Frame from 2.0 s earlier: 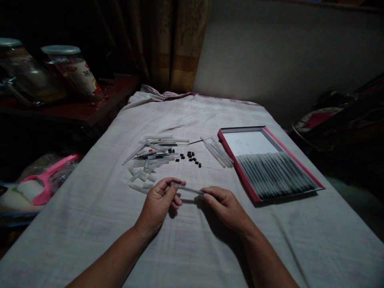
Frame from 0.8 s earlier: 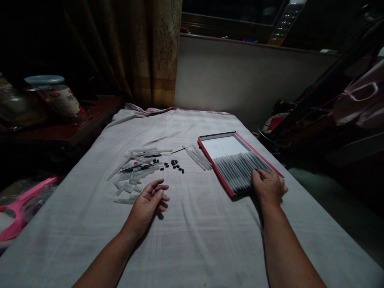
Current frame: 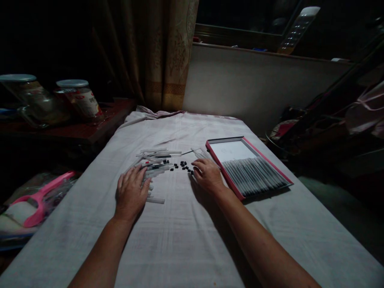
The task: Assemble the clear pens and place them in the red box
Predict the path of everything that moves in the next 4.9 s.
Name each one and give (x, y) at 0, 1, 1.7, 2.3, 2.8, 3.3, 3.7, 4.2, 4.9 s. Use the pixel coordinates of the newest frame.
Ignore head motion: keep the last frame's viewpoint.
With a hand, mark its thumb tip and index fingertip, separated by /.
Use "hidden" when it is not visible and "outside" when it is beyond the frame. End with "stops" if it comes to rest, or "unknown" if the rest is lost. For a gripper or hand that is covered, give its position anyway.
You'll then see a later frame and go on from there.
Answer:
clear pen barrel: hidden hidden hidden hidden hidden hidden (182, 185) (185, 185) (193, 178)
small black end plug: hidden hidden (184, 213) hidden hidden (176, 195) stops
pile of clear pen parts: (151, 166) (145, 177) (159, 177) stops
left hand: (147, 179)/(147, 169) (138, 171)/(132, 163) (156, 162)/(155, 156) (178, 231)/(184, 214) (189, 221)/(191, 218) (170, 202)/(176, 189) (152, 197)/(155, 192) (150, 193)/(154, 187) (149, 190)/(153, 184)
right hand: (195, 169)/(190, 165) (157, 167)/(156, 165) (196, 161)/(196, 155) (195, 163)/(191, 161) (201, 175)/(197, 171) (184, 191)/(178, 187) (195, 175)/(191, 173) (198, 174)/(196, 175) (209, 173)/(210, 174)

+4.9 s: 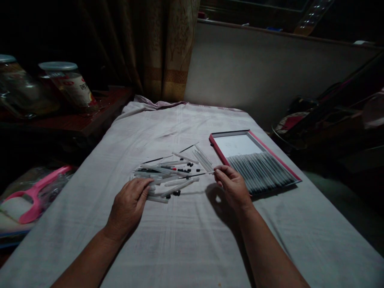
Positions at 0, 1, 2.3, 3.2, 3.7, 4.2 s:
clear pen barrel: (197, 174) (168, 183) (174, 185) stops
left hand: (149, 188)/(153, 181) (150, 187)/(152, 183) (154, 193)/(159, 187) stops
right hand: (215, 170)/(215, 171) (188, 190)/(182, 190) (191, 187)/(190, 182) (189, 188)/(189, 184) (192, 184)/(193, 182) (188, 189)/(190, 186)

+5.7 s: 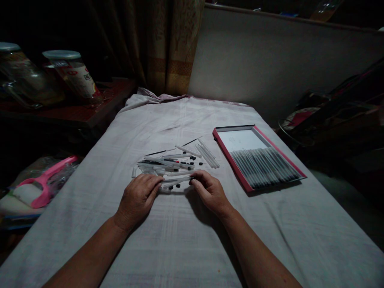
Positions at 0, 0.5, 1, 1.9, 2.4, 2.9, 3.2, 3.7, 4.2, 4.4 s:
clear pen barrel: (177, 178) (178, 178) (178, 178) (179, 179) (183, 180) (188, 181) (198, 180) (204, 176) stops
left hand: (160, 186)/(163, 181) (159, 186)/(164, 181) (160, 186)/(164, 181) (161, 187)/(166, 182) (167, 190)/(170, 185) (173, 188)/(175, 183) (181, 187)/(184, 182) (178, 187)/(179, 183) (176, 186)/(178, 182) (177, 187)/(178, 186)
right hand: (193, 182)/(190, 179) (193, 181)/(190, 183) (195, 181)/(191, 181) (195, 179)/(196, 190) (196, 179)/(200, 192) (204, 182)/(204, 192) (214, 174)/(213, 191) (223, 174)/(219, 178) (221, 175)/(217, 176) (221, 175)/(217, 176)

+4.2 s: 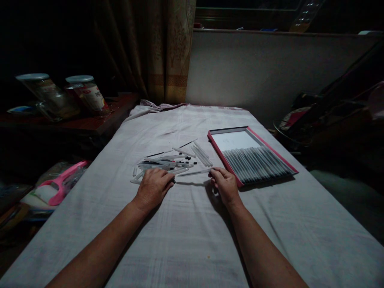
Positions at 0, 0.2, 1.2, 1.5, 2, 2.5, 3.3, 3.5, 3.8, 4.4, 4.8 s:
clear pen barrel: (196, 173) (196, 173) (191, 173) (190, 173) (189, 173) (197, 170) (198, 167) (197, 167) (195, 170) (183, 179) (185, 188)
clear pen cap: hidden hidden hidden hidden hidden hidden (135, 172) (137, 173) (148, 168) (165, 179) (173, 187)
left hand: (172, 183)/(174, 179) (173, 184)/(173, 183) (170, 171)/(168, 175) (169, 171)/(167, 175) (170, 171)/(167, 174) (169, 177)/(168, 178) (136, 172)/(134, 173) (136, 174)/(134, 177) (149, 170)/(148, 169) (167, 181)/(168, 180) (175, 189)/(176, 192)
right hand: (211, 170)/(208, 173) (211, 170)/(208, 172) (207, 171)/(205, 175) (206, 172)/(203, 173) (204, 173)/(202, 175) (208, 168)/(208, 173) (206, 169)/(208, 170) (204, 171)/(207, 170) (205, 171)/(205, 172) (196, 175)/(196, 178) (194, 190)/(190, 194)

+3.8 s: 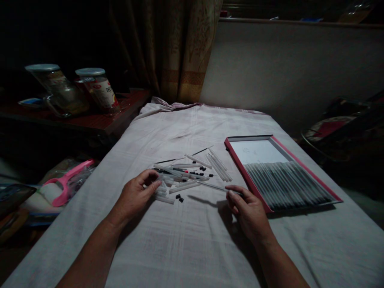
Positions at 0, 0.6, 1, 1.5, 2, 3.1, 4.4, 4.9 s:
clear pen barrel: (213, 186) (200, 196) (201, 208) (198, 207) (267, 167) (305, 176) hidden hidden
clear pen cap: (158, 178) (178, 194) (187, 205) (185, 205) (256, 155) hidden hidden hidden
clear pen barrel: (197, 161) (197, 161) (197, 161) (197, 161) (197, 161) (197, 161) (200, 160) (185, 184)
left hand: (160, 182)/(159, 178) (181, 197)/(182, 195) (190, 208)/(190, 211) (189, 207)/(187, 210) (190, 196)/(184, 184) (192, 202)/(188, 197) (180, 192)/(178, 203) (179, 196)/(183, 184)
right hand: (227, 191)/(225, 189) (217, 196)/(214, 197) (213, 212)/(207, 217) (211, 210)/(204, 215) (279, 179)/(271, 174) (309, 183)/(306, 182) (210, 168)/(211, 167) (196, 187)/(193, 187)

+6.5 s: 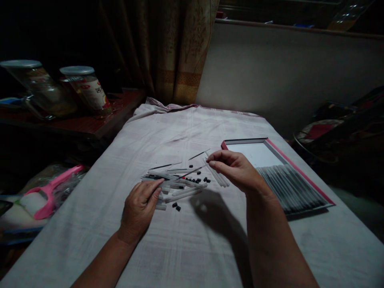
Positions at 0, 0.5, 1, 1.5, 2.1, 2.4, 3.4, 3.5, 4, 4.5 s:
thin ink refill: (193, 171) (188, 172) (182, 171) hidden hidden hidden hidden hidden hidden hidden
right hand: (208, 164)/(207, 164) (205, 171)/(201, 170) (198, 174)/(194, 173) (185, 183)/(177, 181) (180, 182)/(181, 185) (181, 179)/(186, 190) (182, 179)/(184, 189) (182, 181)/(182, 186) (195, 180)/(190, 182) (182, 185)/(180, 184)

